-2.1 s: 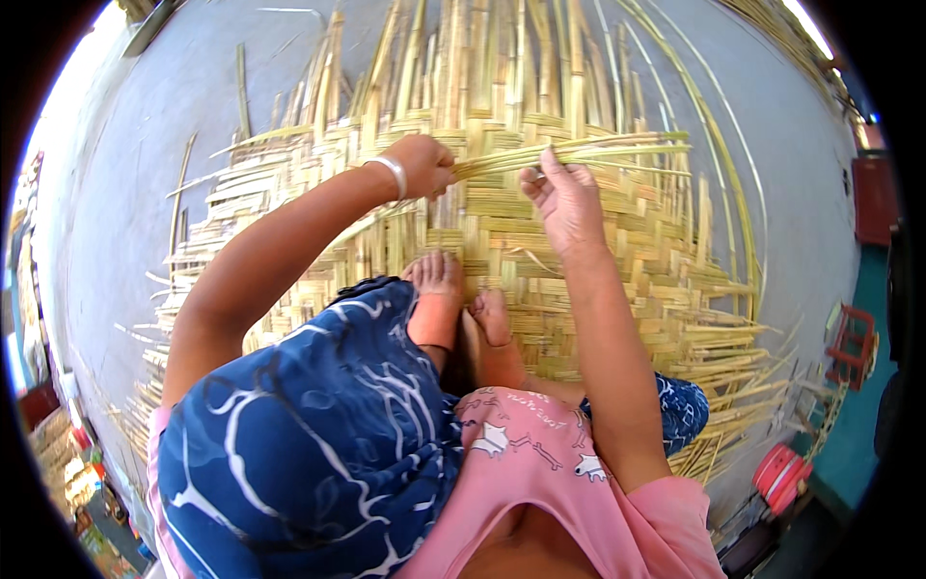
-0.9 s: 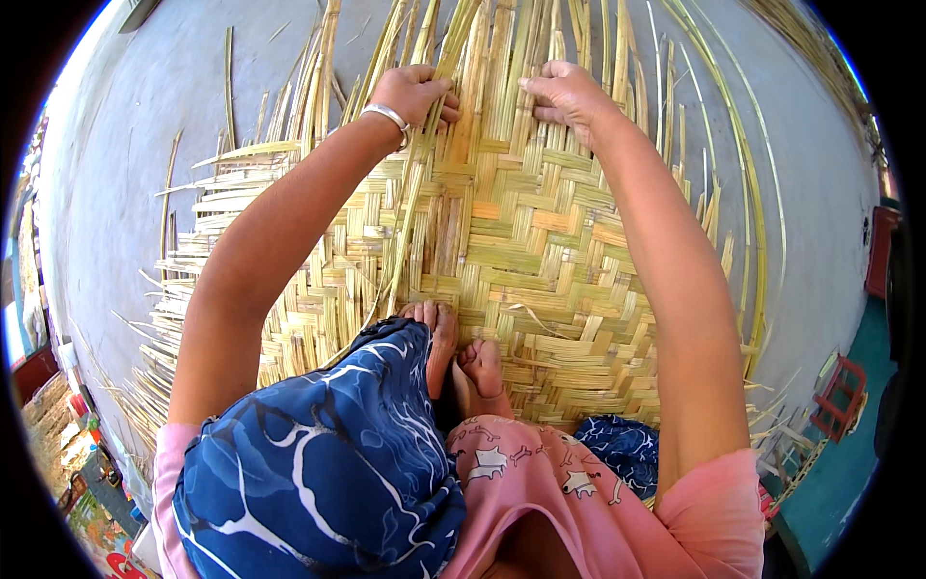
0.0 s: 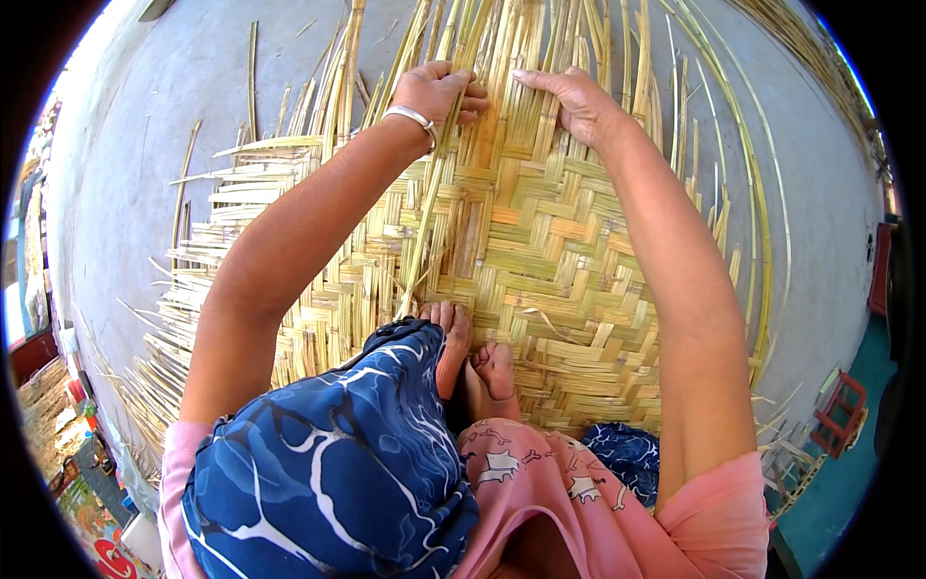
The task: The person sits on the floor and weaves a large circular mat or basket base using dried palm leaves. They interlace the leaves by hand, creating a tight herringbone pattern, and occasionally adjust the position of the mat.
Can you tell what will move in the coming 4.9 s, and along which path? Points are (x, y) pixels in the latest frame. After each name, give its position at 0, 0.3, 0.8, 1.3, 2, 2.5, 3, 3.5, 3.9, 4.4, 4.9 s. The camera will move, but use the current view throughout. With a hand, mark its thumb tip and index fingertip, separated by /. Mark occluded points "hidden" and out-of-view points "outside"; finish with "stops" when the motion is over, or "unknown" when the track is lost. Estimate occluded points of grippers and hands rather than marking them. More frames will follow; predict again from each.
split yellow-green leaf strip: (447, 123) (452, 121) (460, 120) (528, 124) (477, 131) (486, 129) (516, 137) (515, 142) (508, 140) stops
left hand: (468, 70)/(472, 77) (470, 73)/(475, 82) (503, 91)/(498, 102) (468, 111)/(450, 113) (474, 131)/(454, 130) (559, 140)/(562, 123) (582, 146)/(567, 137) (581, 136)/(563, 132) (576, 134)/(558, 132) stops
right hand: (516, 74)/(520, 80) (511, 85)/(521, 86) (570, 43)/(564, 30) (589, 137)/(586, 120) (589, 149)/(583, 135) (623, 163)/(621, 145) (650, 160)/(646, 150) (628, 116)/(636, 101) (623, 125)/(629, 126) (621, 131)/(621, 117) (606, 98)/(608, 99)

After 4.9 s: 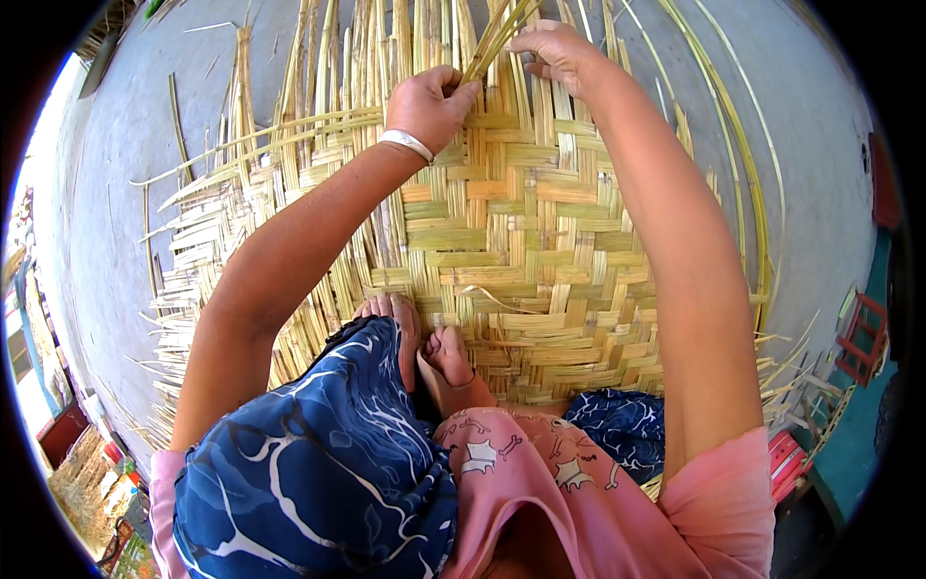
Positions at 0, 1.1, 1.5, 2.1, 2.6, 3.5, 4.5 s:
left hand: (472, 84)/(461, 93) (495, 96)/(475, 98) (490, 98)/(476, 98) (488, 99)/(477, 96) (490, 98)/(476, 100) (487, 142)/(477, 98) (566, 111)/(562, 92)
right hand: (507, 38)/(513, 39) (545, 59)/(536, 52) (540, 57)/(539, 44) (568, 79)/(564, 59) (564, 72)/(562, 62) (551, 94)/(553, 88) (618, 114)/(618, 105)

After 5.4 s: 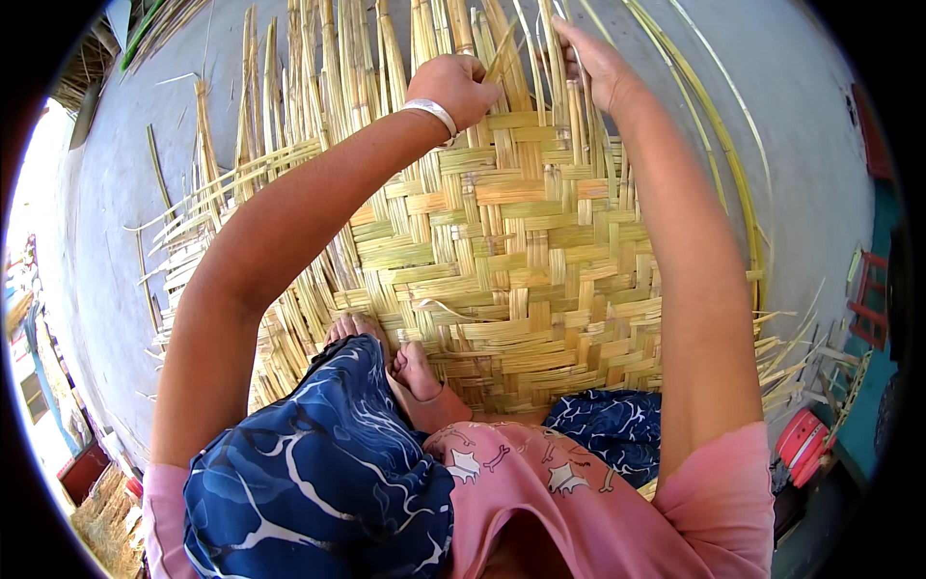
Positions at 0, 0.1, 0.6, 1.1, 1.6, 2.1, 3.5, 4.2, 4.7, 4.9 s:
split yellow-green leaf strip: (340, 140) (339, 141) (339, 140) (336, 139) (315, 146) (234, 177) (292, 84) (303, 78) stops
left hand: (495, 87)/(476, 88) (488, 85)/(472, 92) (502, 100)/(486, 95) (496, 135)/(486, 104) (491, 200)/(484, 155) (222, 177)/(235, 171) (285, 113)/(276, 125) (294, 115)/(287, 125) (295, 122)/(289, 122) (282, 127)/(285, 118)
right hand: (545, 26)/(538, 45) (532, 19)/(521, 39) (522, 39)/(509, 40) (522, 82)/(528, 76) (513, 113)/(529, 65) (382, 171)/(383, 128) (309, 135)/(330, 135) stops

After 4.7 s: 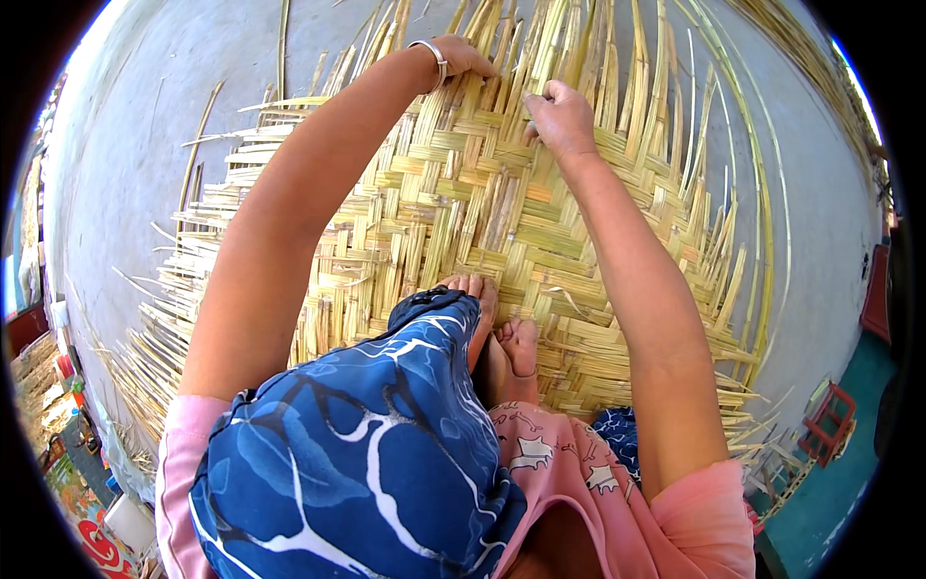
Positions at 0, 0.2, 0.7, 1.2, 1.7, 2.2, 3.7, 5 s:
split yellow-green leaf strip: (547, 51) (539, 48) (406, 60) (392, 99) (354, 90) (379, 48) (431, 40) (420, 40)
left hand: (500, 77)/(482, 71) (499, 74)/(487, 65) (433, 62)/(438, 53) (414, 93)/(419, 88) (357, 92)/(361, 83) (381, 75)/(390, 69) (392, 73)/(377, 67) (412, 80)/(405, 81)
right hand: (528, 93)/(536, 111) (523, 96)/(528, 104) (506, 105)/(504, 93) (514, 109)/(511, 110) (449, 91)/(443, 86) (424, 89)/(429, 87) (433, 87)/(438, 90) (435, 87)/(436, 87)

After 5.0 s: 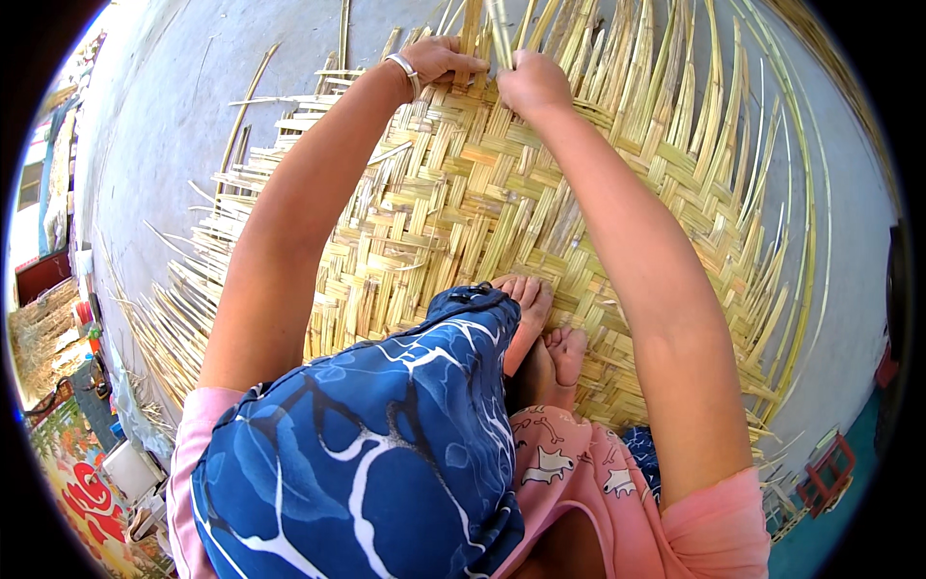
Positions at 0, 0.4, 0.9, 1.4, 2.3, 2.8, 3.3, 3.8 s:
split yellow-green leaf strip: (498, 26) (429, 35) (408, 55) (404, 75) (435, 73) (435, 73) hidden hidden
left hand: (485, 65)/(476, 65) (469, 44)/(474, 41) (442, 66)/(443, 61) (425, 75)/(416, 69) (450, 75)/(448, 56) (498, 120)/(494, 80) (459, 130)/(451, 91) (617, 101)/(604, 81)
right hand: (510, 76)/(509, 76) (509, 88)/(495, 66) (522, 95)/(508, 85) (543, 141)/(531, 114) (555, 151)/(571, 112) (559, 253)/(571, 217) (700, 449)/(712, 443) (629, 511)/(636, 515)

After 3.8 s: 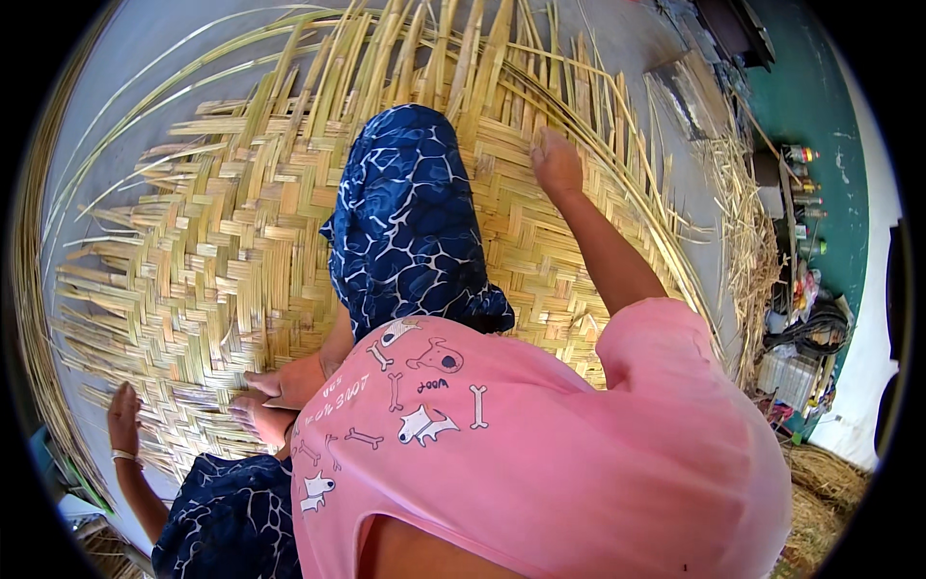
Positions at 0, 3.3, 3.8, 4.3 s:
long yellow-green leaf strip: (637, 203) hidden (153, 551) hidden
left hand: (128, 391)/(128, 384) (146, 498)/(153, 504) (133, 556)/(138, 558) (62, 433)/(68, 433)

